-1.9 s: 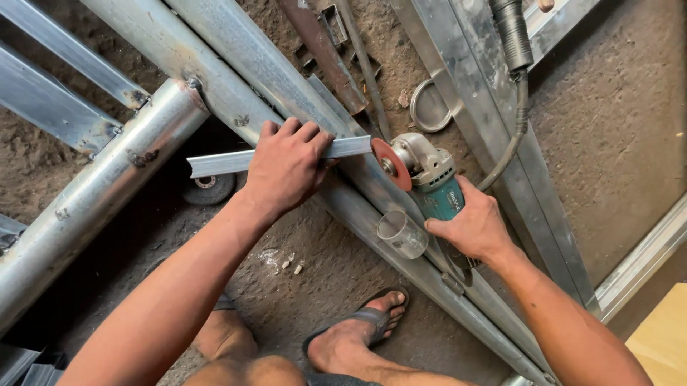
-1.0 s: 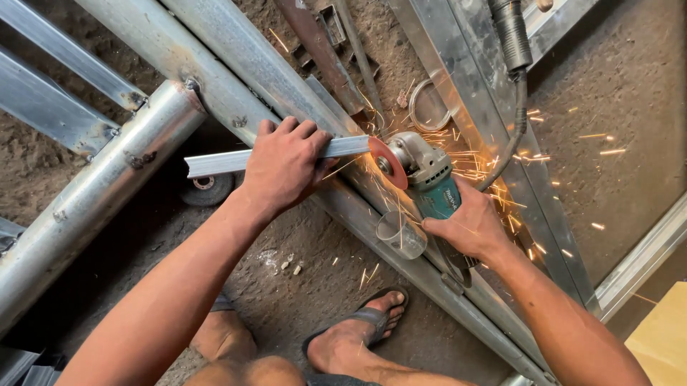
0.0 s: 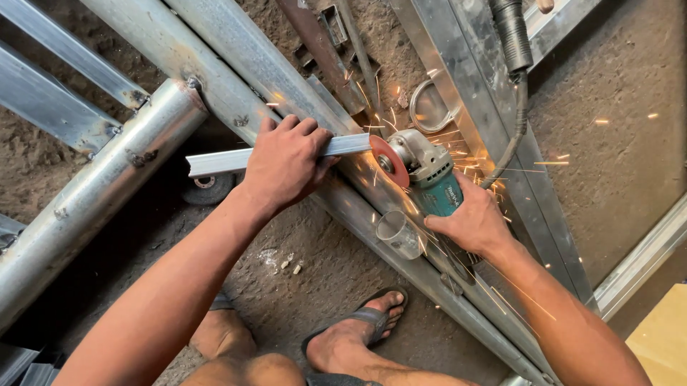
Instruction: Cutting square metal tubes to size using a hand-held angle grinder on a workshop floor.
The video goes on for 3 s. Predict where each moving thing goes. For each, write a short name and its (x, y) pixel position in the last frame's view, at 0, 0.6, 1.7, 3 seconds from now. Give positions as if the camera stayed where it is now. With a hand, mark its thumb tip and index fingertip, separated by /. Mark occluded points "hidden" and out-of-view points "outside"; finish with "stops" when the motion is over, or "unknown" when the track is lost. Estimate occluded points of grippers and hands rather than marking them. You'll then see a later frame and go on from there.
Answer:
teal angle grinder with red disc: (433, 182) (435, 182) (461, 193) (458, 168)
left hand: (328, 160)/(325, 139) (330, 164)/(323, 142) (331, 148)/(318, 133) (296, 141)/(297, 124)
right hand: (418, 221)/(437, 193) (419, 220)/(440, 187) (451, 234)/(472, 195) (457, 219)/(468, 174)

